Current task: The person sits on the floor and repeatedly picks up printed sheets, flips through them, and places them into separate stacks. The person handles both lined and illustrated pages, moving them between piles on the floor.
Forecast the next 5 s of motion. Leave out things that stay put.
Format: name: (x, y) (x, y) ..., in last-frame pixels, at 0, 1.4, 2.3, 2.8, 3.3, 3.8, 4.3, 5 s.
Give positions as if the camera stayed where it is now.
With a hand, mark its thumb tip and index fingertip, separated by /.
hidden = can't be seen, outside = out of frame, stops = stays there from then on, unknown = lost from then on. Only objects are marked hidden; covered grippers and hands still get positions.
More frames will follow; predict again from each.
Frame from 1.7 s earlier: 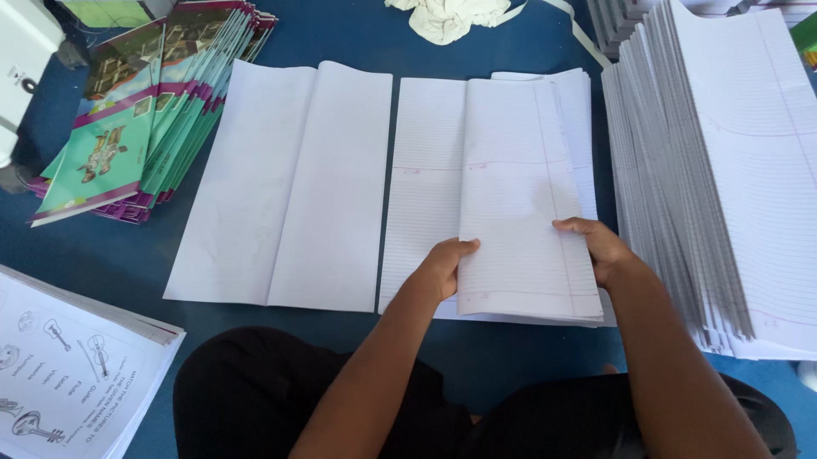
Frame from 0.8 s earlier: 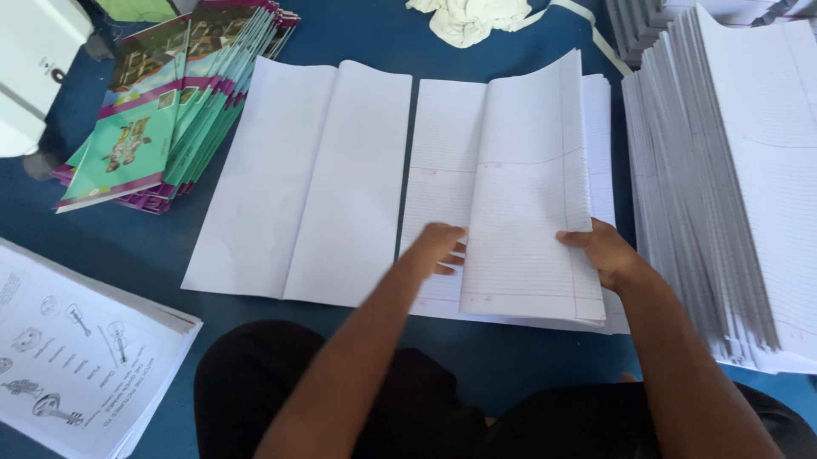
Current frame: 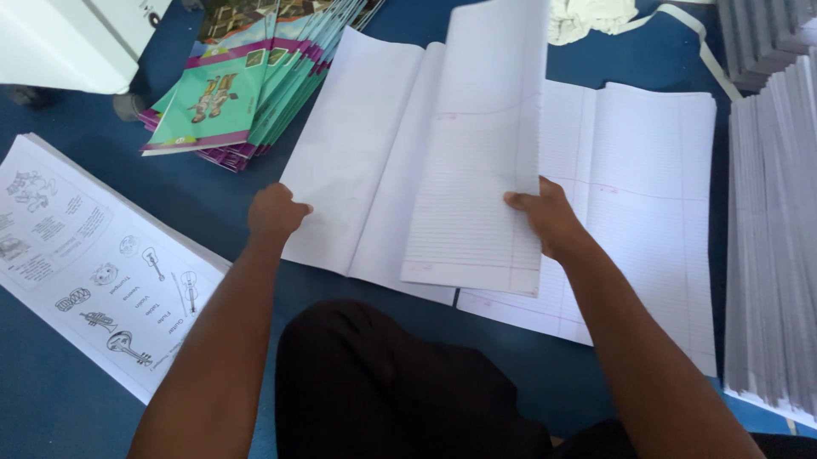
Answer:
folded bundle of lined paper: (483, 143) (420, 158) (418, 160) (423, 153) (429, 156) (449, 158) (473, 149) (485, 152)
illustrated sheet with blank reverse: (377, 163) (356, 154) (366, 149) (372, 148) (387, 145) (407, 145) (427, 153) (436, 153)
left hand: (311, 210)/(288, 201) (337, 234)/(288, 205) (321, 196)/(317, 210) (331, 180)/(339, 205) (357, 192)/(353, 192) (397, 178)/(409, 201) (388, 207)/(365, 191) (369, 182)/(374, 182)
right hand: (510, 194)/(513, 185) (444, 207)/(449, 199) (443, 205)/(452, 199) (450, 195)/(457, 190) (448, 194)/(455, 187) (446, 198)/(454, 191) (451, 197)/(451, 191) (461, 192)/(458, 186)

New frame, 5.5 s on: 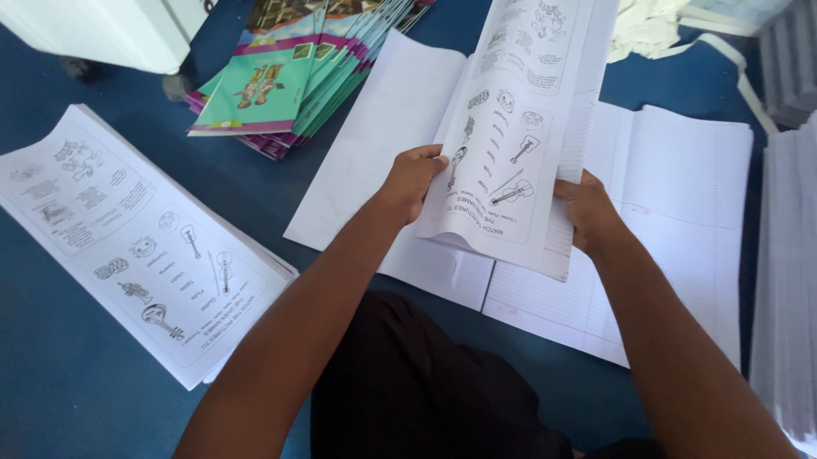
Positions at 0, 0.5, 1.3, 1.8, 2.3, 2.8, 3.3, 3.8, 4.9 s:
folded bundle of lined paper: (576, 140) (653, 151) (685, 206) (654, 316) hidden hidden hidden hidden hidden
illustrated sheet with blank reverse: (513, 115) (587, 129) (618, 176) (610, 204) (608, 207) (618, 210) (625, 223) (641, 229) (605, 247)
left hand: (445, 157)/(452, 151) (502, 163)/(508, 155) (554, 205)/(558, 206) (564, 225)/(561, 225) (595, 212)/(590, 212) (594, 207)/(592, 207) (587, 208)/(588, 208) (591, 222)/(591, 218) (552, 273)/(549, 268)
right hand: (546, 178)/(542, 170) (613, 191)/(607, 185) (652, 232)/(646, 230) (678, 222)/(647, 228) (645, 260)/(601, 259) (648, 255)/(591, 242) (709, 229)/(630, 239) (697, 196)/(711, 178) (633, 269)/(629, 270)

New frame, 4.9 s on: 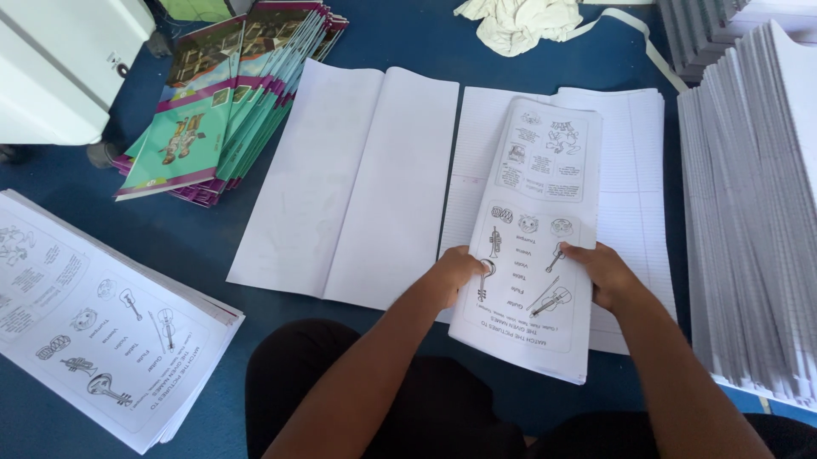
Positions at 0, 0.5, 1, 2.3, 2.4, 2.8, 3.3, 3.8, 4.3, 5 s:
illustrated sheet with blank reverse: (536, 232) (538, 217) (543, 148) (603, 63) (603, 67) (598, 65) (573, 72) (586, 80) (578, 89) (548, 119)
left hand: (490, 267)/(490, 262) (470, 231)/(483, 236) (473, 137)/(482, 135) (512, 124)/(518, 112) (510, 125)/(516, 116) (507, 128)/(510, 128) (492, 153)/(492, 140) (502, 165)/(507, 154) (500, 203)/(503, 194) (497, 194)/(501, 191)
right hand: (564, 248)/(565, 250) (567, 231)/(571, 216) (579, 210)/(586, 189) (606, 173)/(609, 155) (610, 172)/(608, 153) (611, 166)/(607, 156) (590, 175)/(591, 162) (597, 177)/(601, 158) (582, 199)/(585, 188) (586, 204)/(584, 193)

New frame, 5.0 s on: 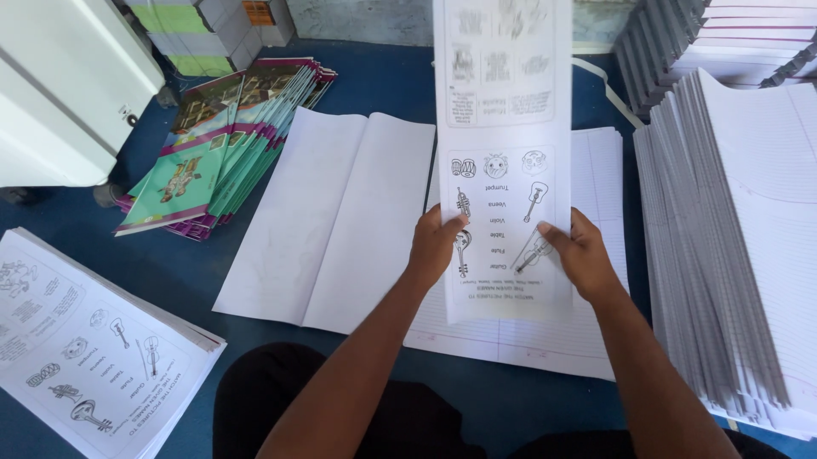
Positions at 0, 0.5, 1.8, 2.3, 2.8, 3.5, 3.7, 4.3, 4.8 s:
illustrated sheet with blank reverse: (504, 153) (494, 214) (298, 218) (175, 284) (86, 318) (100, 349) stops
left hand: (463, 218)/(468, 216) (457, 240)/(458, 238) (208, 280)/(224, 267) (47, 374)/(69, 352) outside (32, 409)/(41, 400) (31, 405)/(41, 399) (31, 424)/(7, 422) (62, 411)/(48, 421)
right hand: (541, 226)/(541, 217) (528, 245)/(529, 239) (304, 247)/(308, 233) (156, 302)/(159, 285) (88, 341)/(77, 314) (106, 354)/(95, 329) (113, 350)/(107, 321) (119, 352)/(113, 316) (110, 352)/(153, 320)

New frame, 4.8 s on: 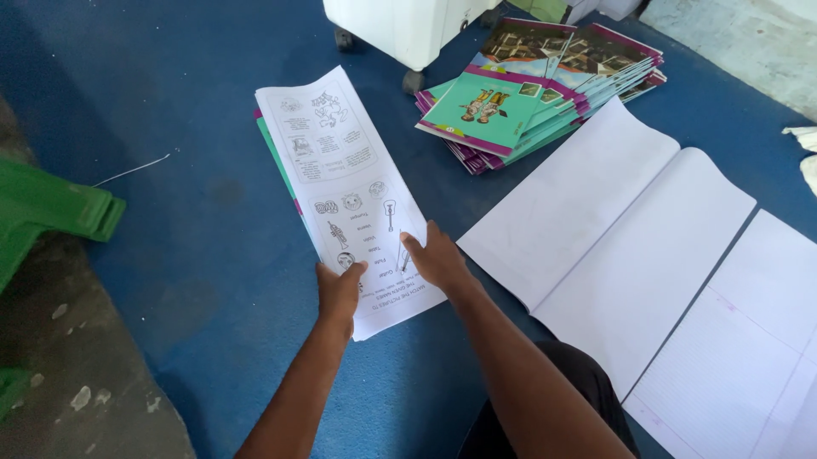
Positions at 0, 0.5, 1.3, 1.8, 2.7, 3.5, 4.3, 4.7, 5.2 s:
open lined sheet: (740, 344) (740, 344) (740, 344) (740, 344) (740, 344) outside outside outside outside
left hand: (363, 264)/(338, 259) (351, 253)/(297, 237) (592, 235)/(584, 197) (801, 351)/(778, 317) (708, 370)/(685, 373) (721, 380)/(690, 379) (717, 383)/(708, 387) (727, 372)/(700, 370) (736, 357)/(711, 374)
right hand: (403, 236)/(430, 225) (411, 217)/(447, 203) (682, 263)/(687, 251) (804, 440)/outside outside/(766, 453) outside outside/(772, 456) (783, 453)/(782, 458) (811, 449)/outside

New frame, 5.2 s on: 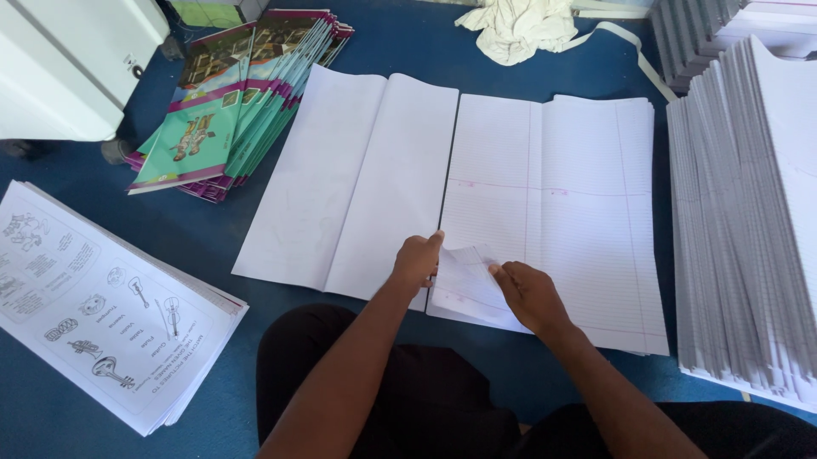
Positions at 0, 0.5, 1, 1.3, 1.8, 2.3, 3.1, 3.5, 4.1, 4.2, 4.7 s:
folded bundle of lined paper: (793, 185) (793, 185) (793, 185) (793, 185) outside outside (795, 226) (803, 227) (790, 223) (786, 223) (777, 207)
left hand: (440, 235)/(438, 258) (454, 235)/(445, 251) (457, 252)/(456, 235) (456, 251)/(456, 234) (456, 250)/(457, 234) (456, 252)/(457, 236) (455, 244)/(451, 228) (451, 239)/(448, 223) (451, 240)/(449, 225) (451, 241)/(449, 225) (448, 238)/(443, 221)
right hand: (494, 270)/(506, 292) (483, 292)/(487, 286) (650, 209)/(663, 188) (756, 226)/(805, 211) (788, 213)/(795, 222) (784, 219)/outside (772, 245)/(804, 279) (776, 244)/(809, 255) (779, 240)/(803, 227) (788, 238)/(809, 232) (813, 227)/(810, 241)

